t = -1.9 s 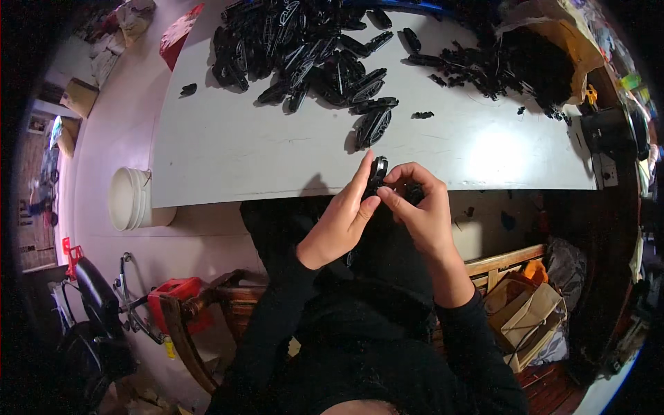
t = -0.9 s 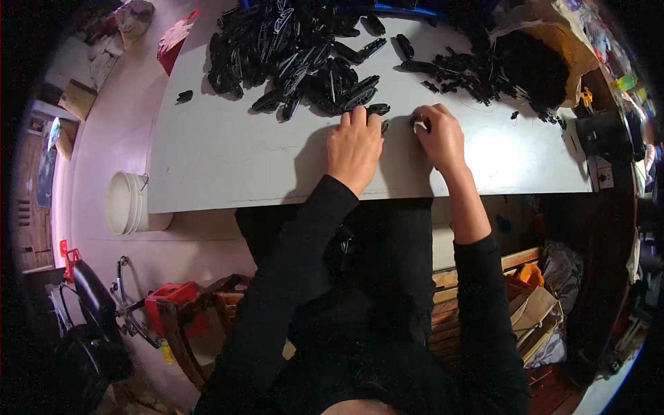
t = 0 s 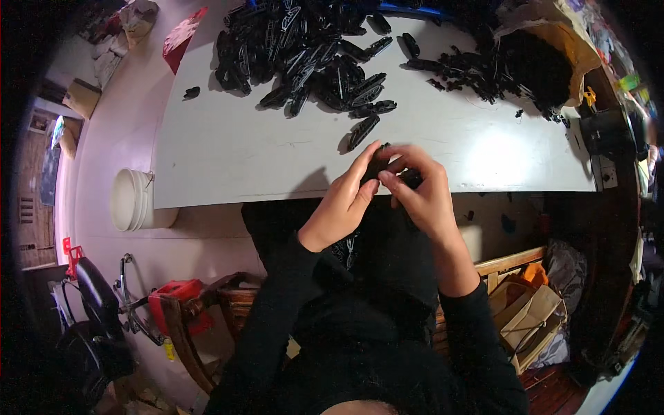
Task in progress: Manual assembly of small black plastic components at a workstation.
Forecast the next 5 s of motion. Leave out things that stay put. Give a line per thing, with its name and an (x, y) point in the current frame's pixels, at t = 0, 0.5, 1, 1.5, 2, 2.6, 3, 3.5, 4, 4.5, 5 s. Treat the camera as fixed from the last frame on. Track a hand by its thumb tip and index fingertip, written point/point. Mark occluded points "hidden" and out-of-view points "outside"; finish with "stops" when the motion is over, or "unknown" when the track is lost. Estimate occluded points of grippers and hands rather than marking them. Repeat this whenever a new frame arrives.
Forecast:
black oval plastic shell: (378, 164) (373, 220) hidden hidden hidden hidden hidden hidden hidden hidden hidden
black oval plastic shell: (362, 132) (362, 132) (358, 129) (357, 168) (359, 170) (401, 174) hidden hidden hidden hidden hidden
black oval plastic shell: (373, 109) (373, 109) (373, 109) (373, 109) (373, 109) (373, 109) (383, 107) (378, 133) (379, 150) (396, 166) (446, 140)
black oval plastic shell: hidden hidden hidden hidden hidden (369, 95) (369, 95) (369, 95) (369, 95) (369, 95) (371, 112)
small black plastic insert: (437, 84) (437, 84) (418, 116) (391, 161) (367, 195) hidden hidden hidden hidden hidden hidden
small black plastic insert: hidden hidden hidden hidden hidden hidden hidden (453, 97) (421, 149) hidden hidden
left hand: (376, 185)/(375, 144) (363, 235)/(369, 198) (356, 152)/(351, 137) (341, 170)/(360, 156) (352, 177)/(362, 155) (391, 191)/(391, 156) (374, 130)/(375, 111) (372, 146)/(366, 133) (371, 154)/(378, 146) (387, 183)/(386, 147) (379, 115)/(373, 95)
right hand: (379, 175)/(383, 161) (367, 226)/(370, 208) (433, 89)/(437, 83) (395, 170)/(397, 168) (372, 199)/(372, 194) (404, 171)/(401, 168) (457, 92)/(459, 81) (456, 101)/(460, 104) (425, 150)/(425, 153) (393, 166)/(397, 170) (445, 99)/(443, 106)

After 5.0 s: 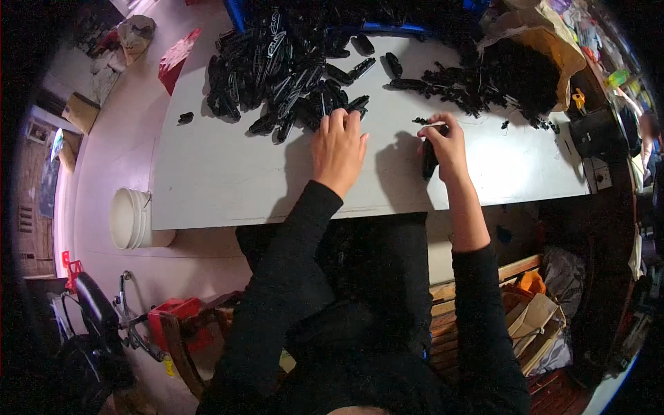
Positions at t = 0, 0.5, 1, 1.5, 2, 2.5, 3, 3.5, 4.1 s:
black oval plastic shell: (428, 159) (425, 188) (402, 231) (396, 238) hidden hidden hidden hidden hidden
black oval plastic shell: (355, 136) (358, 151) (360, 175) (371, 187) (365, 194) (348, 240) hidden hidden hidden
small black plastic insert: (421, 121) (401, 147) (377, 191) hidden hidden hidden hidden hidden hidden
bunch of black plastic shells: hidden hidden hidden hidden (304, 112) (304, 112) (311, 106) (316, 126) (291, 148)
bunch of small black plastic parts: hidden hidden (445, 84) (445, 84) (445, 84) (445, 84) (447, 81) (390, 97) (371, 138)
left hand: (364, 137)/(357, 118) (355, 156)/(349, 142) (358, 178)/(360, 169) (369, 201)/(364, 168) (364, 211)/(358, 173) (346, 243)/(355, 210) (361, 115)/(346, 78) (358, 151)/(355, 123) (332, 170)/(333, 153)
right hand: (428, 117)/(427, 125) (407, 153)/(406, 150) (382, 191)/(382, 191) (373, 192)/(375, 191) (371, 204)/(369, 207) (353, 244)/(353, 230) (447, 83)/(460, 73) (380, 104)/(391, 85) (424, 140)/(422, 135)

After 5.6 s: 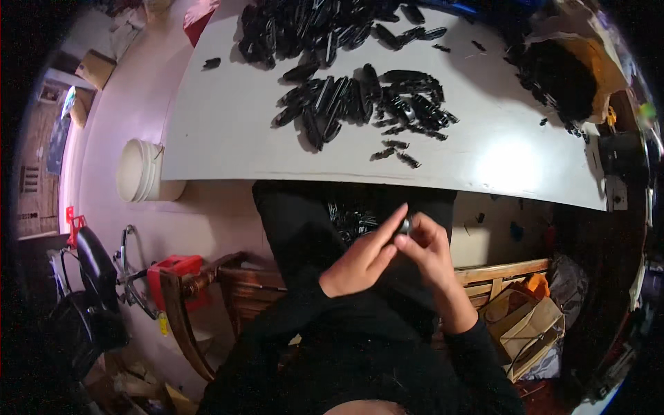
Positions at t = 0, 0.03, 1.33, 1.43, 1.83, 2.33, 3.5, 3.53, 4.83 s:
black oval plastic shell: (332, 131) (332, 131) hidden hidden (330, 138) (358, 186) hidden hidden hidden
black oval plastic shell: (312, 130) (312, 130) (312, 130) (312, 130) (312, 130) (312, 130) (312, 130) (312, 130) (362, 162)
left hand: (392, 245)/(399, 200) (392, 254)/(399, 211) (336, 133)/(329, 117) (344, 127)/(333, 104) (336, 151)/(335, 135) (357, 198)/(358, 171) (322, 187)/(332, 160) (316, 175)/(327, 149) (360, 179)/(358, 142)
right hand: (396, 239)/(406, 239) (394, 247)/(404, 247) (342, 225)/(339, 219) (344, 225)/(340, 219) (370, 211)/(363, 200) (377, 212)/(376, 203) (389, 206)/(400, 184) (396, 194)/(407, 175) (372, 196)/(374, 190)

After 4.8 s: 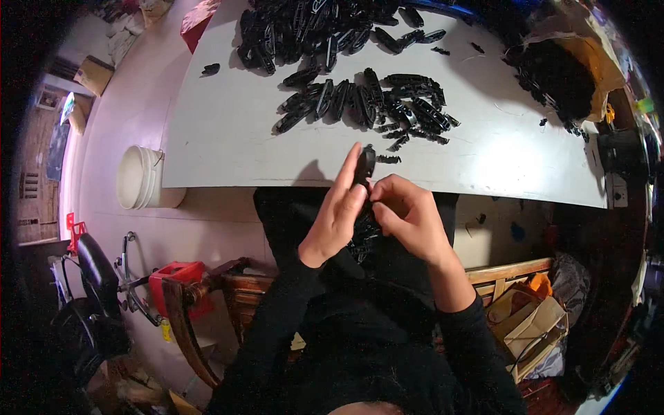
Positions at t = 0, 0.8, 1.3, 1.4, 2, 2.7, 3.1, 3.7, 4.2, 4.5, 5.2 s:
black oval plastic shell: (364, 169) (414, 166) (402, 178) (396, 182) hidden hidden hidden hidden hidden hidden hidden
black oval plastic shell: (289, 120) (300, 133) (308, 141) (322, 150) (377, 179) (427, 169) (423, 188) (413, 224) hidden hidden hidden
black oval plastic shell: (298, 101) (298, 101) (298, 101) (298, 101) (298, 101) (302, 99) (322, 139) (357, 162) (371, 170) (379, 187) hidden
black oval plastic shell: (325, 99) (325, 99) (325, 99) (325, 99) (325, 99) (325, 99) (325, 99) (325, 99) (325, 99) (325, 99) (318, 114)
small black plastic insert: (388, 160) (388, 160) (377, 173) (370, 178) hidden hidden hidden hidden hidden hidden hidden
small black plastic insert: hidden hidden hidden hidden hidden hidden hidden (385, 137) (385, 137) (385, 137) (377, 164)
left hand: (362, 186)/(359, 148) (311, 128)/(304, 114) (317, 146)/(306, 129) (333, 157)/(322, 135) (367, 200)/(368, 152) (297, 108)/(290, 97) (319, 147)/(323, 146) (353, 170)/(359, 148) (370, 195)/(366, 149) (369, 209)/(369, 160) (325, 110)/(319, 105)
right hand: (375, 202)/(376, 195) (402, 172)/(406, 161) (380, 175)/(385, 178) (373, 182)/(375, 182) (371, 185)/(379, 177) (426, 142)/(423, 131) (410, 138)/(420, 141) (384, 182)/(388, 183) (379, 190)/(376, 181) (372, 195)/(379, 189) (380, 151)/(387, 142)

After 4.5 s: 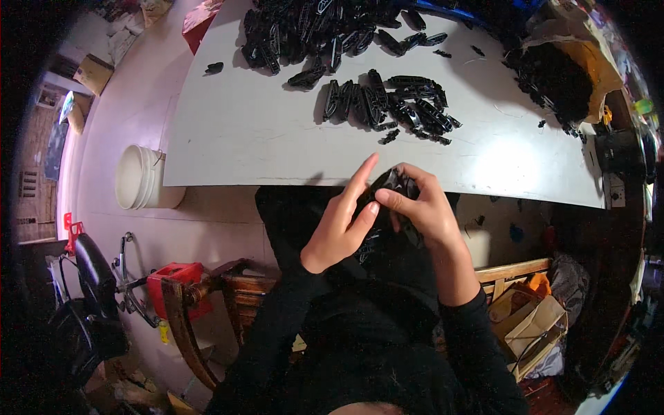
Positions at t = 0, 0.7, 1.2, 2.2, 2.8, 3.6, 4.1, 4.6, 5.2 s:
black oval plastic shell: (331, 100) (322, 114) (354, 156) (394, 133) (402, 134) hidden hidden hidden hidden
black oval plastic shell: (344, 101) (344, 101) (344, 101) (344, 102) (328, 118) (373, 160) (397, 167) (411, 198) hidden
black oval plastic shell: (305, 78) (305, 78) (305, 78) (305, 78) (305, 78) (305, 78) (313, 98) (321, 120) (355, 153)
small black plastic insert: (389, 137) (382, 163) (376, 183) hidden hidden hidden hidden hidden hidden
small black plastic insert: hidden hidden hidden hidden (375, 129) (375, 129) (375, 129) (380, 150) (372, 181)
left hand: (374, 208)/(373, 159) (328, 110)/(322, 105) (352, 158)/(355, 144) (328, 118)/(346, 97) (323, 122)/(325, 108) (369, 180)/(368, 135) (310, 86)/(306, 61) (324, 123)/(328, 113) (347, 157)/(352, 134)
right hand: (377, 194)/(383, 188) (383, 151)/(390, 142) (383, 185)/(384, 183) (393, 135)/(390, 119) (395, 134)/(407, 129) (374, 163)/(379, 165) (392, 132)/(394, 128) (383, 156)/(385, 151) (373, 184)/(374, 181)

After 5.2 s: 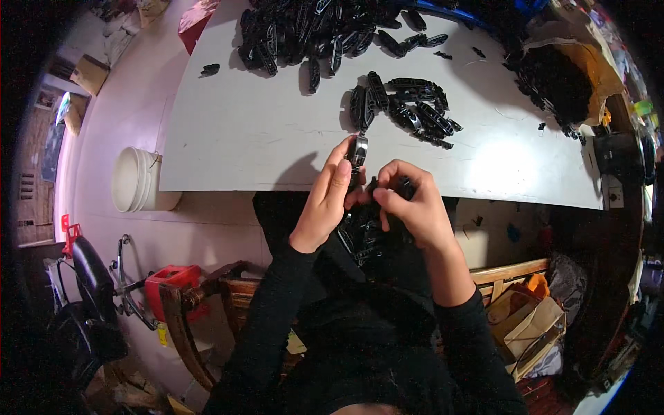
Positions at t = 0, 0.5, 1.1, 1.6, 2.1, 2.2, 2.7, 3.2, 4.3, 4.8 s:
black oval plastic shell: (357, 159) (380, 184) hidden hidden hidden hidden hidden hidden hidden hidden
black oval plastic shell: hidden hidden hidden (334, 120) (378, 159) (386, 164) (439, 177) (473, 157) (422, 186) hidden
black oval plastic shell: (357, 107) (357, 107) (357, 107) (357, 107) (357, 107) (357, 107) (357, 107) (357, 136) (401, 178) hidden
small black plastic insert: hidden hidden hidden (407, 159) (393, 184) (390, 179) hidden hidden hidden hidden
left hand: (349, 162)/(353, 138) (370, 205)/(371, 159) (322, 88)/(324, 72) (339, 128)/(334, 108) (377, 175)/(374, 142) (383, 181)/(377, 141) (374, 165)/(386, 133) (342, 142)/(347, 125) (391, 198)/(397, 157) (371, 124)/(370, 103)
right hand: (375, 190)/(375, 187) (374, 193)/(382, 188) (425, 153)/(425, 147) (407, 164)/(415, 163) (394, 190)/(395, 189) (391, 188)/(392, 187) (434, 171)/(435, 166) (460, 152)/(461, 146) (392, 181)/(399, 183) (430, 138)/(436, 137)

